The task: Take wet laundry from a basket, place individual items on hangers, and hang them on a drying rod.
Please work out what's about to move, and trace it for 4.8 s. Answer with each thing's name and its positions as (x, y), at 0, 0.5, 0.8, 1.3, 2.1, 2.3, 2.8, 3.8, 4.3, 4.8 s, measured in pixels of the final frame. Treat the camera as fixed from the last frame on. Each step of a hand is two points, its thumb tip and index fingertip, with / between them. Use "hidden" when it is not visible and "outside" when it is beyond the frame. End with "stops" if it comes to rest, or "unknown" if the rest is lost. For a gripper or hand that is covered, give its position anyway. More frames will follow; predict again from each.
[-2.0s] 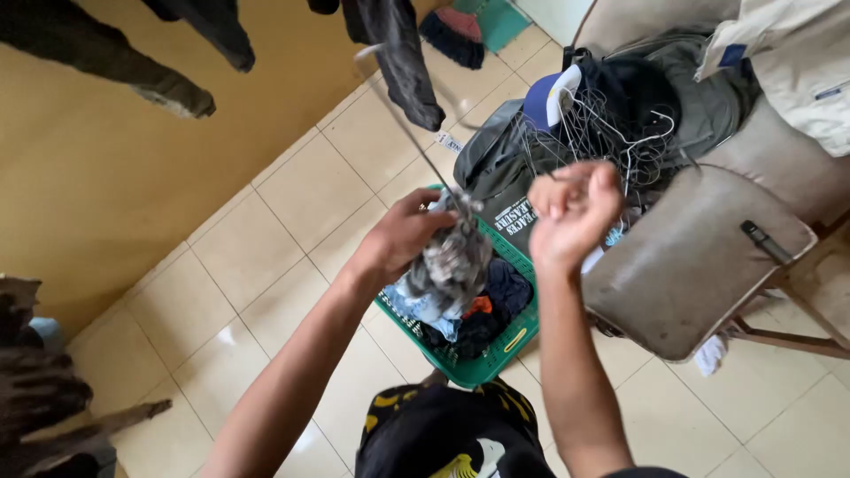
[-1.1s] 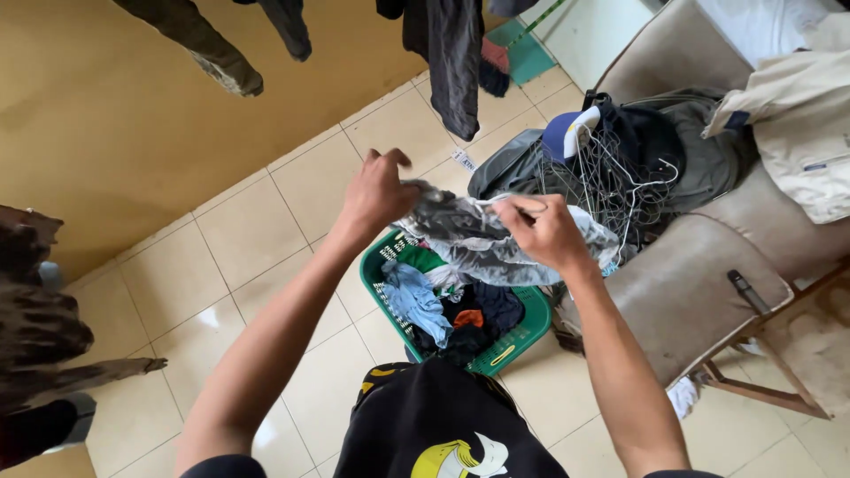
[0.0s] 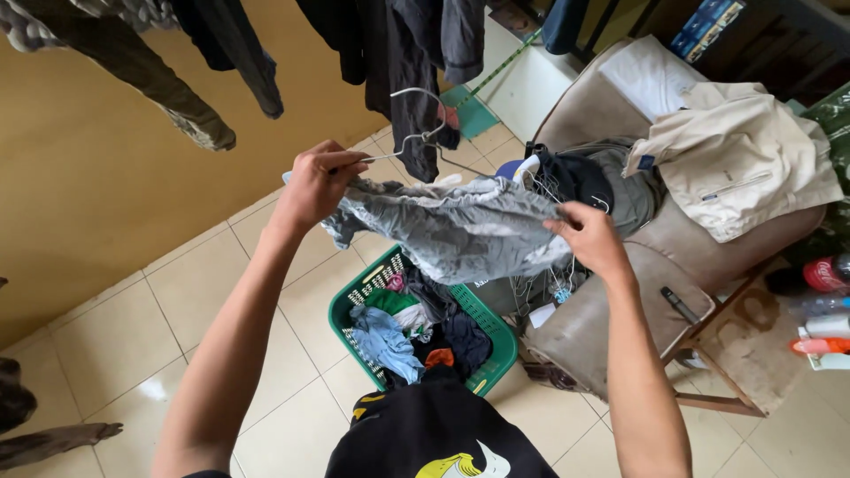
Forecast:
gray patterned drawstring shorts: (452, 230) (442, 226) (449, 198) (415, 178) (447, 232) (452, 237) (577, 244) outside outside hidden
silver wire hanger: (418, 143) (423, 129) (416, 87) (342, 51) (380, 131) (421, 156) (602, 58) hidden hidden hidden
left hand: (362, 167)/(366, 157) (362, 153)/(363, 145) (358, 132)/(359, 129) (296, 116)/(298, 111) (329, 170)/(331, 162) (359, 189)/(375, 174) (512, 85)/(512, 78) (451, 106)/(457, 103) (407, 231)/(411, 229) (378, 388)/(378, 393)
right hand: (542, 228)/(552, 211) (541, 214)/(547, 206) (515, 230)/(517, 212) (578, 223)/(537, 213) (573, 233)/(560, 232) (621, 200)/(616, 180) (691, 195)/(698, 178) outside outside (446, 336)/(444, 330)

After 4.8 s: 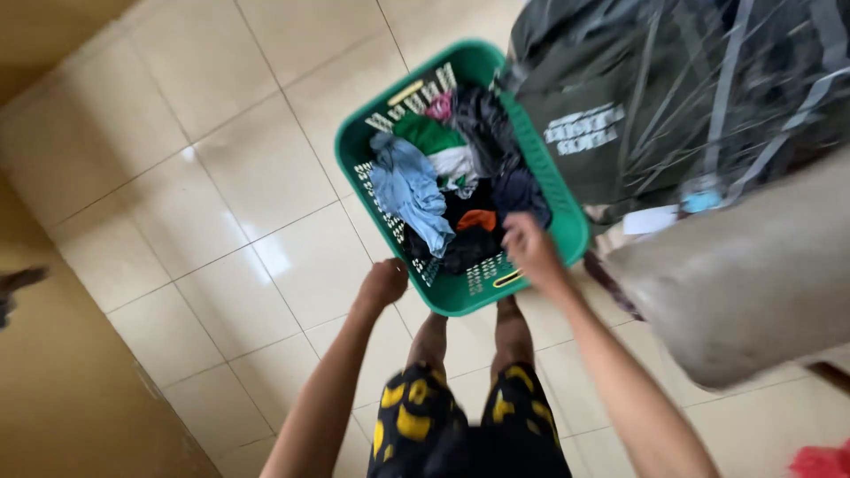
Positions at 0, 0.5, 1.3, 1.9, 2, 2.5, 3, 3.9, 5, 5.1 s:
light blue shirt: (409, 190) (417, 184) (467, 218) (480, 242) (475, 221) (452, 221) (488, 229) (457, 226) (471, 286) (457, 290)
left hand: (403, 268)/(403, 271) (418, 216)/(410, 212) (466, 278)/(464, 253) (446, 227)/(449, 208) (437, 232)/(433, 211) (423, 247)/(420, 228) (469, 265)/(467, 245) (443, 263)/(428, 253) (382, 323)/(389, 307) (382, 329)/(388, 304)
right hand: (508, 235)/(506, 223) (429, 246)/(439, 249) (490, 237)/(489, 227) (535, 277)/(529, 268) (532, 253)/(531, 243) (479, 264)/(507, 234) (522, 224)/(501, 216) (473, 278)/(474, 273) (597, 326)/(574, 325) (591, 339)/(568, 355)

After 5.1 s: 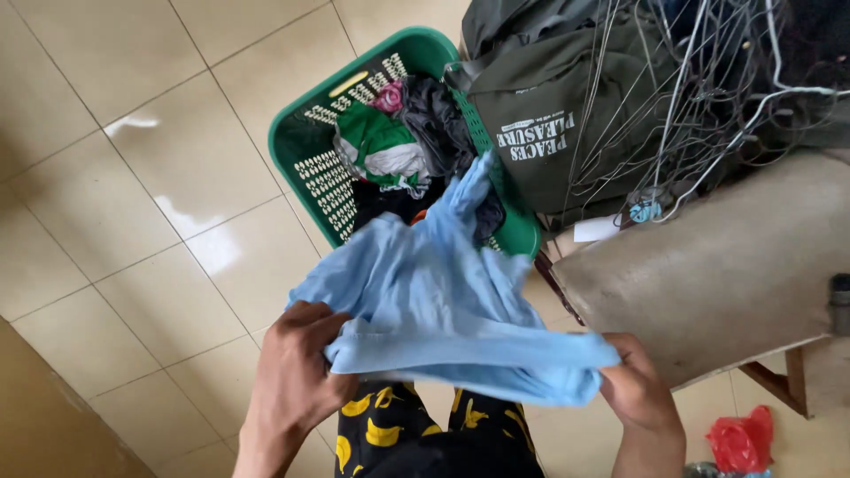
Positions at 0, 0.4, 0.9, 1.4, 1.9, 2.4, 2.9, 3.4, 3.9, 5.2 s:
light blue shirt: (438, 299) (444, 299) (457, 252) (462, 218) (476, 211) (480, 214) (549, 209) (621, 296) (179, 413) outside
thin dark wire hanger: hidden hidden hidden (718, 124) (751, 131) (762, 184) (761, 166) (846, 289) outside outside
left hand: (348, 350)/(354, 318) (358, 379)/(364, 355) (453, 312)/(444, 288) (498, 267)/(480, 259) (509, 256)/(493, 246) (515, 252)/(502, 238) (550, 230)/(541, 219) (615, 303)/(576, 260) unknown
right hand: (593, 350)/(567, 369) (598, 345)/(587, 334) (540, 284)/(549, 253) (658, 141)/(739, 135) (691, 159)/(756, 148) (722, 218)/(777, 207) (786, 153)/(731, 156) outside outside outside

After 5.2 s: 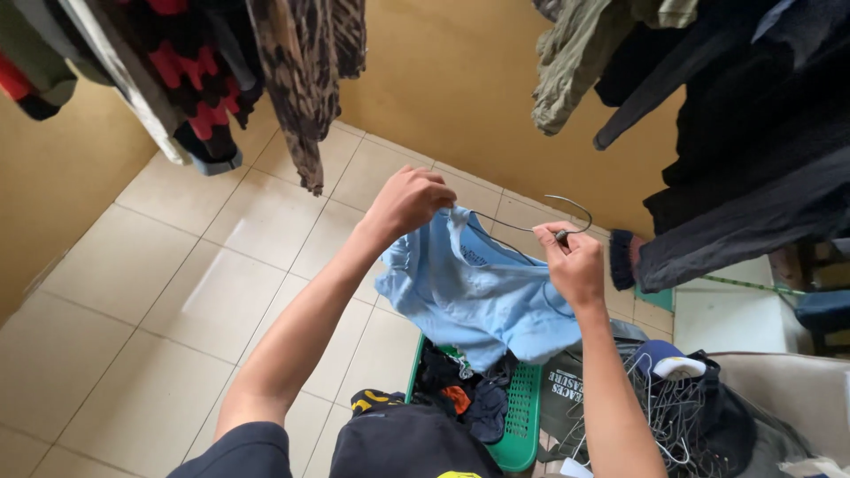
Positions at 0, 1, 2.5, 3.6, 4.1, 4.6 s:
light blue shirt: (471, 292) (485, 251) (541, 266) outside outside (718, 212)
thin dark wire hanger: (547, 234) (584, 208) (634, 178) outside outside hidden
left hand: (448, 203)/(451, 203) (548, 281)/(540, 249) (558, 146)/(567, 143) (763, 244)/(778, 232) (719, 288)/(720, 286) (621, 297)/(623, 298)
right hand: (542, 229)/(541, 233) (577, 207)/(564, 212) (652, 176)/(630, 174) outside outside outside

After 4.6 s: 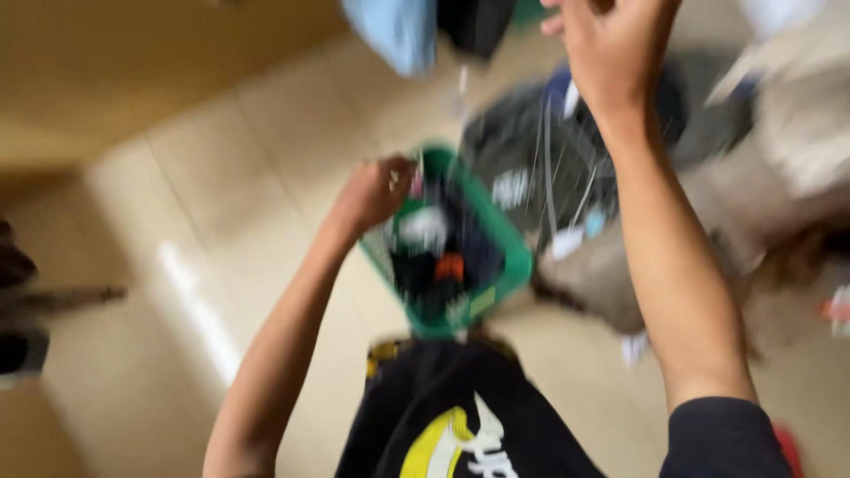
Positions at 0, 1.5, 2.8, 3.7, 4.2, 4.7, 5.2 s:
black pants with brown patch: hidden (430, 281) (510, 155) (574, 241) (585, 225) (623, 199) (505, 226)
left hand: (408, 183)/(413, 178) (422, 310)/(422, 296) (402, 174)/(417, 155) (439, 232)/(450, 244) (389, 203)/(381, 213) (416, 227)/(397, 212) (457, 225)/(445, 224)
right hand: (543, 38)/(545, 39) (462, 301)/(460, 293) (595, 115)/(608, 93) (638, 230)/(615, 203) (775, 192)/(768, 166) outside/(842, 125) (541, 235)/(544, 195)

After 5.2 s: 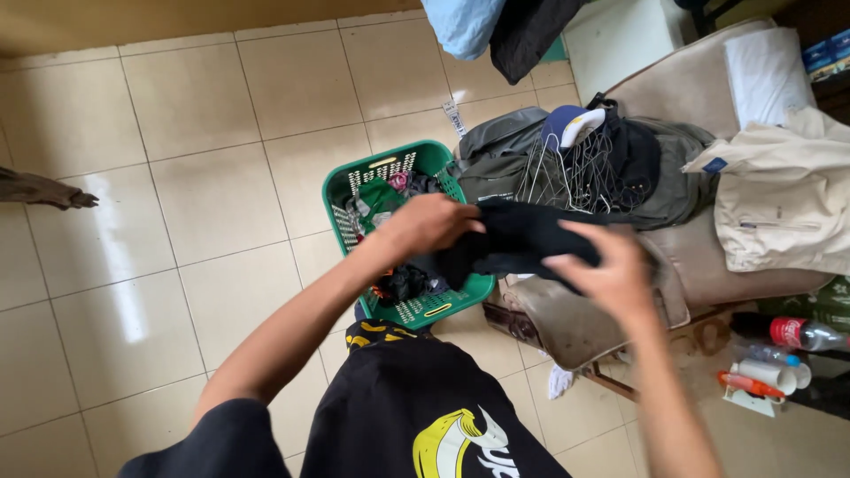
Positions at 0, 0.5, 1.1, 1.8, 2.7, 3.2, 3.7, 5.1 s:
black pants with brown patch: (525, 242) (476, 241) (510, 249) (505, 230) (555, 226) (546, 251) (470, 192) (211, 317)
left hand: (477, 228)/(463, 224) (417, 268)/(423, 233) (416, 237)/(398, 233) (393, 153)/(384, 152) (264, 152)/(247, 112) (535, 227)/(527, 150) (440, 157)/(448, 109) outside
right hand: (559, 261)/(572, 222) (512, 243)/(519, 235) (566, 244)/(573, 240) (583, 247)/(591, 244) (702, 244)/(716, 204) (548, 199)/(563, 148) (538, 216)/(547, 199) (448, 157)/(435, 159)

